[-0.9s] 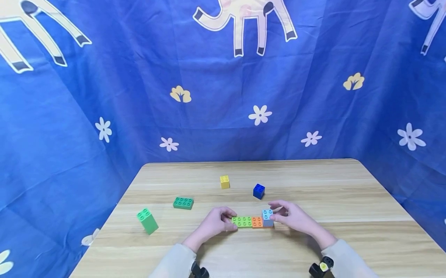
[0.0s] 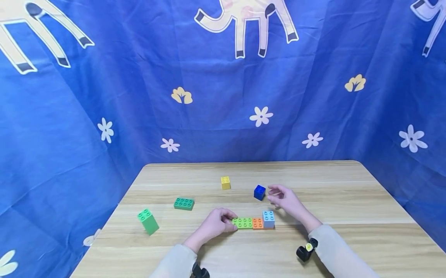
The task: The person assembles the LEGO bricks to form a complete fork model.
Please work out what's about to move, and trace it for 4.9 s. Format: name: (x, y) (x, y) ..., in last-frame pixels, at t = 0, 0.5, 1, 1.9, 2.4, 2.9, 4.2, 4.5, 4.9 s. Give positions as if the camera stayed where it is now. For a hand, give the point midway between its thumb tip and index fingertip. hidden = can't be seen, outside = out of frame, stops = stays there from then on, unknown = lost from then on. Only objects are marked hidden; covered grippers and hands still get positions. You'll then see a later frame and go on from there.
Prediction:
dark blue square brick: (260, 192) (260, 192) (260, 193) (261, 194) (262, 196) (260, 200) (254, 217) stops
right hand: (257, 193) (252, 189) (250, 191) (251, 192) (252, 195) (251, 200) (244, 217) stops

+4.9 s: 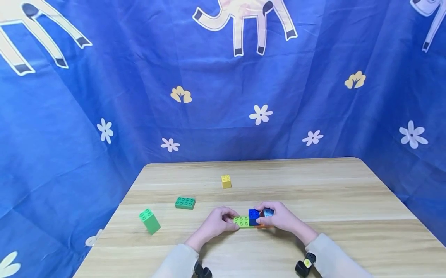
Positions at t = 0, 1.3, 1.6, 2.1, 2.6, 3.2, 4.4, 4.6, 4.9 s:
left hand: (227, 224) (226, 219) (224, 212) (220, 202) (216, 190) (211, 183) stops
right hand: (244, 218) (249, 216) (253, 216) (259, 215) stops

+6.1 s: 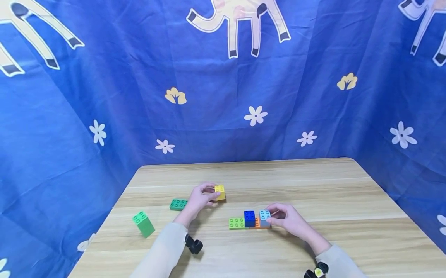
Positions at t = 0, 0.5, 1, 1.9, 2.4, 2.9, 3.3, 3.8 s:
yellow square brick: (220, 192) (223, 200) (226, 208) (233, 220) stops
left hand: (206, 190) (209, 198) (213, 206) (221, 219) stops

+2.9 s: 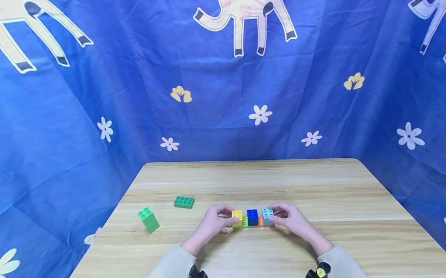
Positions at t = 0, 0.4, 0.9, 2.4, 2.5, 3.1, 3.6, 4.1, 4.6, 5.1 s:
left hand: (226, 217) (225, 218) (225, 217) (185, 205) (182, 205) (170, 205) (168, 202) (172, 201) (175, 203) (175, 203)

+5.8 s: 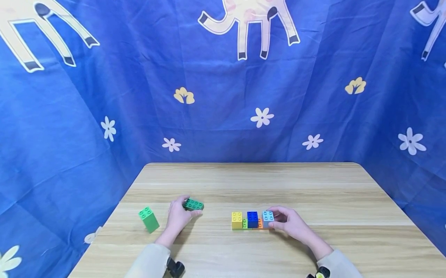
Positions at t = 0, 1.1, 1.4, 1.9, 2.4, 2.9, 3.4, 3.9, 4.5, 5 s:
dark blue square brick: (252, 219) (255, 215) (256, 210) (256, 206) (255, 203) (253, 199) (251, 198) (249, 198) (245, 204) (243, 209)
yellow square brick: (237, 220) (239, 214) (240, 209) (241, 203) (240, 201) (238, 195) (237, 194) (235, 195) (230, 203) (228, 208)
dark green flat brick: (194, 205) (203, 209) (207, 211) (215, 214) (227, 217) (236, 219) (242, 221) stops
lime green flat brick: (245, 225) (246, 220) (247, 216) (247, 210) (246, 208) (244, 203) (242, 201) (241, 202) (237, 209) (235, 214)
orange flat brick: (261, 224) (262, 221) (263, 217) (263, 214) (262, 211) (259, 206) (257, 205) (256, 205) (253, 211) (251, 215)
light blue square brick: (268, 218) (270, 215) (271, 211) (271, 209) (270, 205) (268, 201) (266, 200) (264, 200) (261, 204) (260, 208)
left hand: (182, 204) (186, 210) (191, 213) (199, 216) (209, 219) (218, 220) (224, 221) (221, 217) (212, 203) (212, 207)
right hand: (257, 219) (259, 215) (260, 212) (261, 209) (260, 205) (258, 201) (256, 200) (253, 200) (250, 205) (249, 208)

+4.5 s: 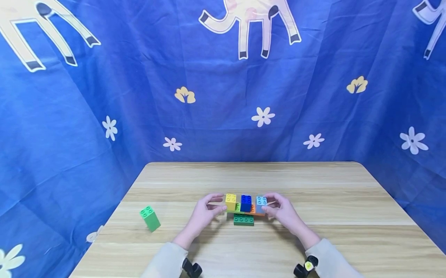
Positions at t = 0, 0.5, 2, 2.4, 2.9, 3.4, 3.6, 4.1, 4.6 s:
dark blue square brick: (246, 203) (244, 208) (244, 211) stops
yellow square brick: (231, 202) (229, 207) (229, 210) stops
left hand: (213, 202) (212, 206) (213, 209) (213, 209) (213, 210) (212, 210) (212, 209) (204, 210) (179, 208)

